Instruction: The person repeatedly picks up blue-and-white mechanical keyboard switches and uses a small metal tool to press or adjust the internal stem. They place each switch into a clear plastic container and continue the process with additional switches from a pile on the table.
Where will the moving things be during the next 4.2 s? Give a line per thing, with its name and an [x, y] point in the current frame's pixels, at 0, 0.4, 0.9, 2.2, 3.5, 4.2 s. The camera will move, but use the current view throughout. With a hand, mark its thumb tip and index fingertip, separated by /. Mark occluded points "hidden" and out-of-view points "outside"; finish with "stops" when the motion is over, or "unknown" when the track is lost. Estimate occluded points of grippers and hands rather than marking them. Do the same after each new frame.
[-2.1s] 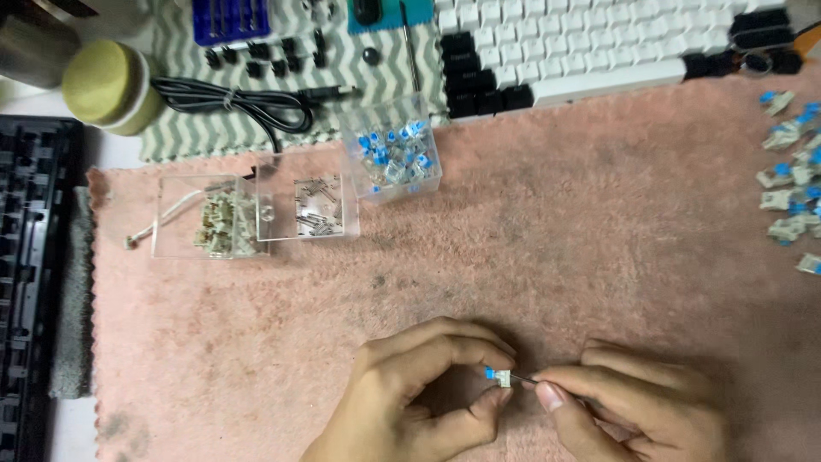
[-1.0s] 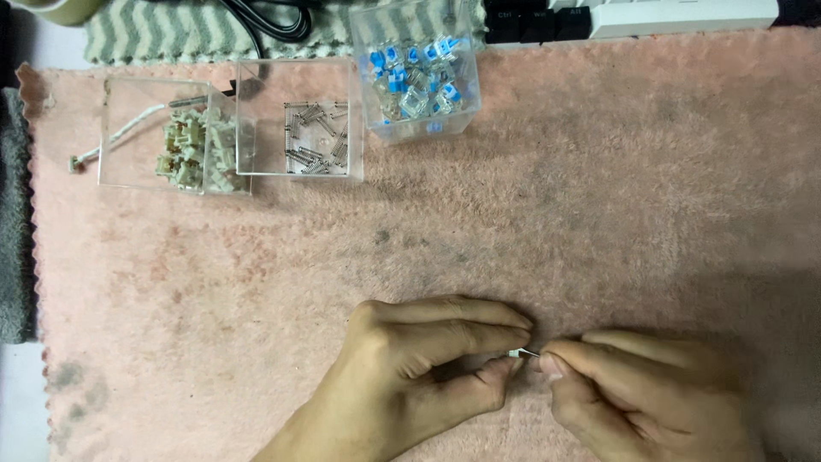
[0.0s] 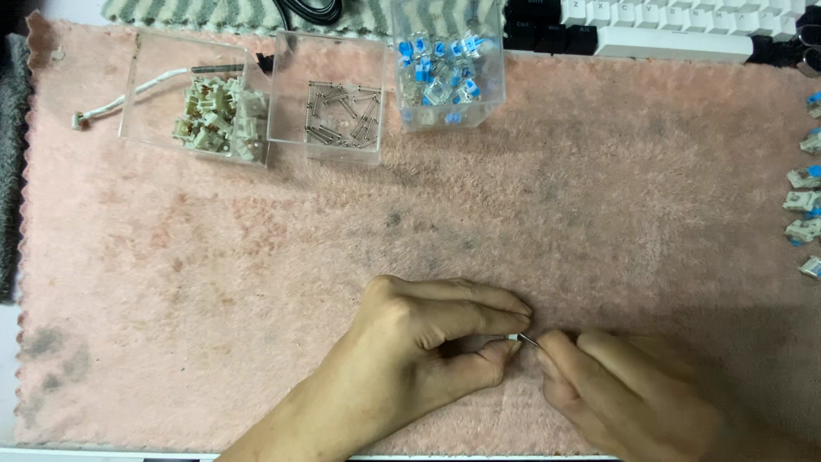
small metal prying tool: [534, 343] [588, 348] [573, 295] [603, 445] [556, 411] [552, 409]
blue-stem keyboard switch: [513, 338] [512, 322] [526, 328] [528, 391] [511, 410] [517, 409]
left hand: [525, 357]/[527, 336] [522, 355]/[528, 309] [528, 345]/[543, 324] [515, 423]/[525, 393] [510, 438]/[514, 395] [511, 439]/[517, 393]
right hand: [541, 365]/[564, 353] [602, 358]/[581, 362] [593, 322]/[563, 294] [547, 388]/[537, 375] [578, 425]/[542, 390] [569, 411]/[551, 390]

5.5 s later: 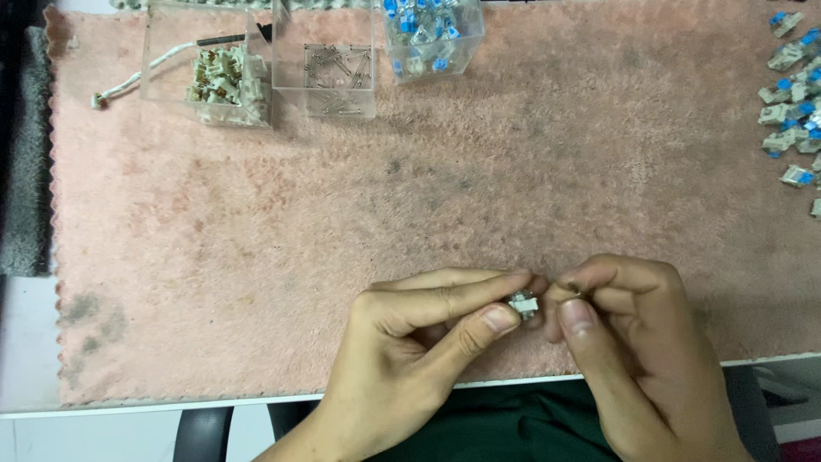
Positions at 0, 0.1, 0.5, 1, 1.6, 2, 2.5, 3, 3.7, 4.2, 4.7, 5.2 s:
small metal prying tool: [576, 290] [591, 313] [610, 311] [615, 321] [618, 322] [620, 328] hidden hidden [531, 328] [525, 322] [511, 312] [524, 301]
blue-stem keyboard switch: [523, 304] [530, 308] [526, 306] [523, 306] [517, 316] [521, 316] [520, 302] [493, 291] [499, 307] [500, 307] [495, 306] [498, 300]
left hand: [514, 321]/[530, 278] [516, 322]/[533, 281] [514, 321]/[529, 291] [514, 317]/[521, 301] [508, 332]/[520, 311] [501, 333]/[517, 311] [518, 345]/[513, 281] [496, 320]/[496, 255] [511, 336]/[508, 293] [515, 330]/[507, 293] [511, 322]/[506, 293] [505, 319]/[506, 291]
right hand: [573, 315]/[572, 285] [536, 327]/[542, 275] [536, 319]/[524, 292] [541, 324]/[527, 289] [526, 329]/[522, 291] [526, 316]/[523, 293] [532, 308]/[527, 287] [560, 334]/[526, 297] [562, 358]/[532, 312] [560, 344]/[529, 312] [536, 318]/[519, 305] [576, 331]/[542, 299]

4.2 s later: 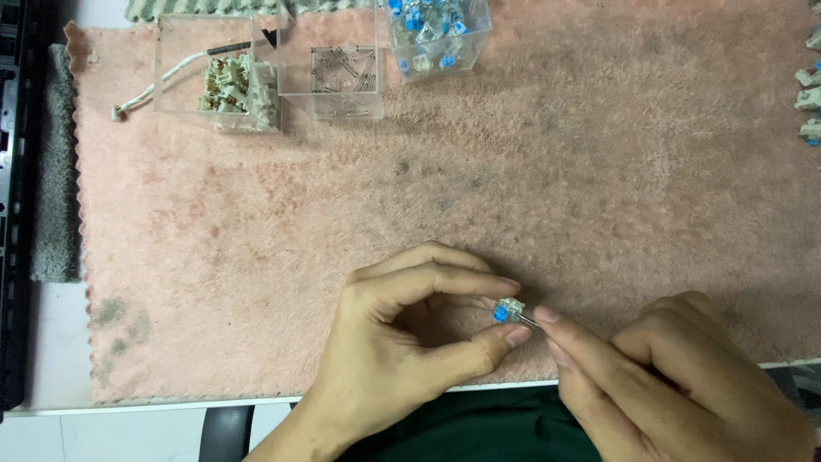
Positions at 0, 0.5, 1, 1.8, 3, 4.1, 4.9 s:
small metal prying tool: [536, 325] [521, 315] [536, 301] [596, 319] [612, 388] [497, 277] [487, 282]
blue-stem keyboard switch: [508, 311] [504, 309] [506, 303] [535, 334] [517, 325] [444, 257] [439, 260]
left hand: [524, 334]/[515, 296] [520, 325]/[514, 296] [513, 323]/[514, 294] [511, 343]/[528, 315] [505, 353]/[524, 313] [458, 269]/[457, 251] [452, 266]/[453, 250]
right hand: [574, 347]/[539, 314] [548, 320]/[529, 307] [591, 333]/[555, 300] [537, 341]/[520, 309] [536, 345]/[522, 300] [518, 293]/[493, 263] [518, 291]/[495, 277]

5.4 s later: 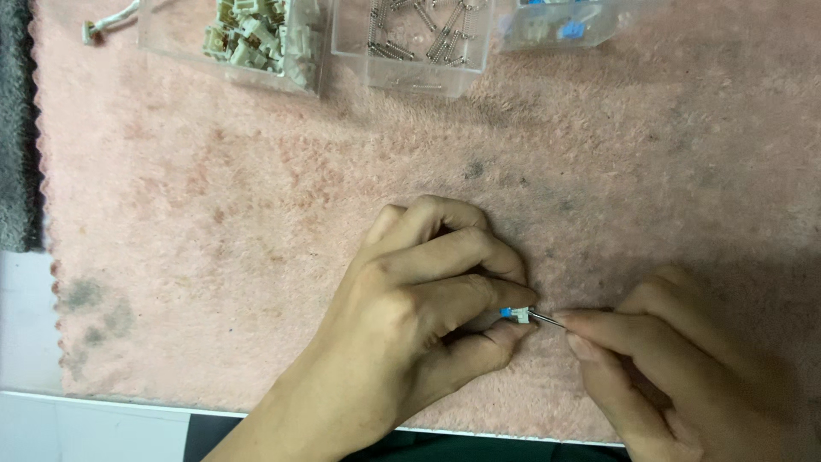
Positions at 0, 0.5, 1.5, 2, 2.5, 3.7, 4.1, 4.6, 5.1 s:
small metal prying tool: [552, 321] [516, 273] [512, 273] [534, 295] [585, 313] [678, 279] [712, 261] [751, 229] [750, 195]
blue-stem keyboard switch: [516, 314] [489, 278] [482, 282] [499, 304] [520, 317] [592, 317] [606, 285] [625, 246] [590, 249]
left hand: [539, 322]/[537, 310] [514, 291]/[508, 271] [506, 298]/[500, 282] [523, 319]/[517, 306] [539, 334]/[534, 320] [611, 372]/[641, 335] [635, 335]/[617, 307] [654, 322]/[680, 272] [593, 288]/[610, 222]
right hand: [575, 334]/[557, 325] [545, 295]/[529, 278] [544, 284]/[530, 285] [570, 314]/[549, 307] [583, 331]/[567, 319] [600, 312]/[570, 261] [612, 279]/[596, 229] [631, 256]/[607, 194] [631, 228]/[599, 189]

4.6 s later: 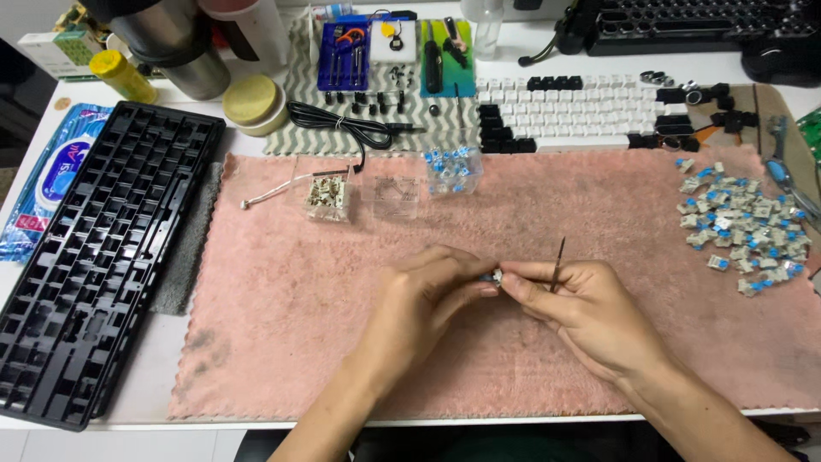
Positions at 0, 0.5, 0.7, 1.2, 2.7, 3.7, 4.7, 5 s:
small metal prying tool: [557, 267] [552, 252] [535, 205] [433, 128] [746, 174] hidden [420, 155] [485, 191]
blue-stem keyboard switch: [493, 276] [462, 265] [435, 253] [413, 257] hidden hidden hidden hidden
white switch bottom housing: hidden [490, 267] [475, 219] [390, 163] hidden hidden hidden hidden
clear plastic container of springs: [396, 196] [396, 196] [396, 196] [396, 196] [396, 196] [396, 196] [401, 172] [398, 174]
left hand: [496, 293]/[498, 268] [464, 278]/[469, 255] [436, 263]/[441, 241] [409, 262]/[420, 247] [486, 188]/[496, 184] [464, 282]/[486, 269] [331, 239]/[328, 239] [337, 226]/[344, 220]
right hand: [508, 289]/[494, 264] [508, 278]/[490, 263] [499, 235]/[488, 216] [391, 178]/[390, 153] [699, 191]/[722, 159] [546, 262]/[543, 238] [407, 208]/[379, 105] [458, 193]/[453, 99]

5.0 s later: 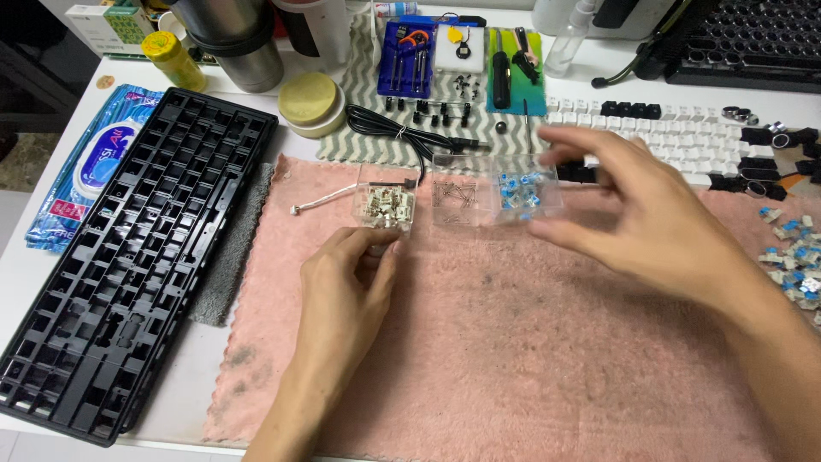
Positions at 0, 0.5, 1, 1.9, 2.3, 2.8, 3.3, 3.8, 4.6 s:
small metal prying tool: [558, 227] [678, 311] [614, 364] [614, 354] [620, 363] [613, 361] [593, 365] [600, 372] [613, 364]
blue-stem keyboard switch: hidden hidden [541, 341] [541, 328] [550, 338] [558, 341] [560, 353] [561, 357] [563, 346]
clear plastic container of white housings: [386, 204] [399, 193] [406, 194] stops
left hand: [393, 247]/[400, 241] [418, 233]/[422, 223] [547, 361]/[547, 334] [541, 341]/[546, 323] [556, 367]/[556, 329] [559, 359]/[562, 331] [573, 370]/[572, 347] [576, 370]/[574, 356] [574, 369]/[573, 345]
right hand: [539, 230]/[541, 126] [652, 346]/[639, 278] [616, 376]/[595, 357] [600, 357]/[585, 347] [596, 364]/[582, 354] [594, 363]/[582, 357] [592, 371]/[579, 360] [588, 376]/[578, 365] [604, 366]/[596, 361]

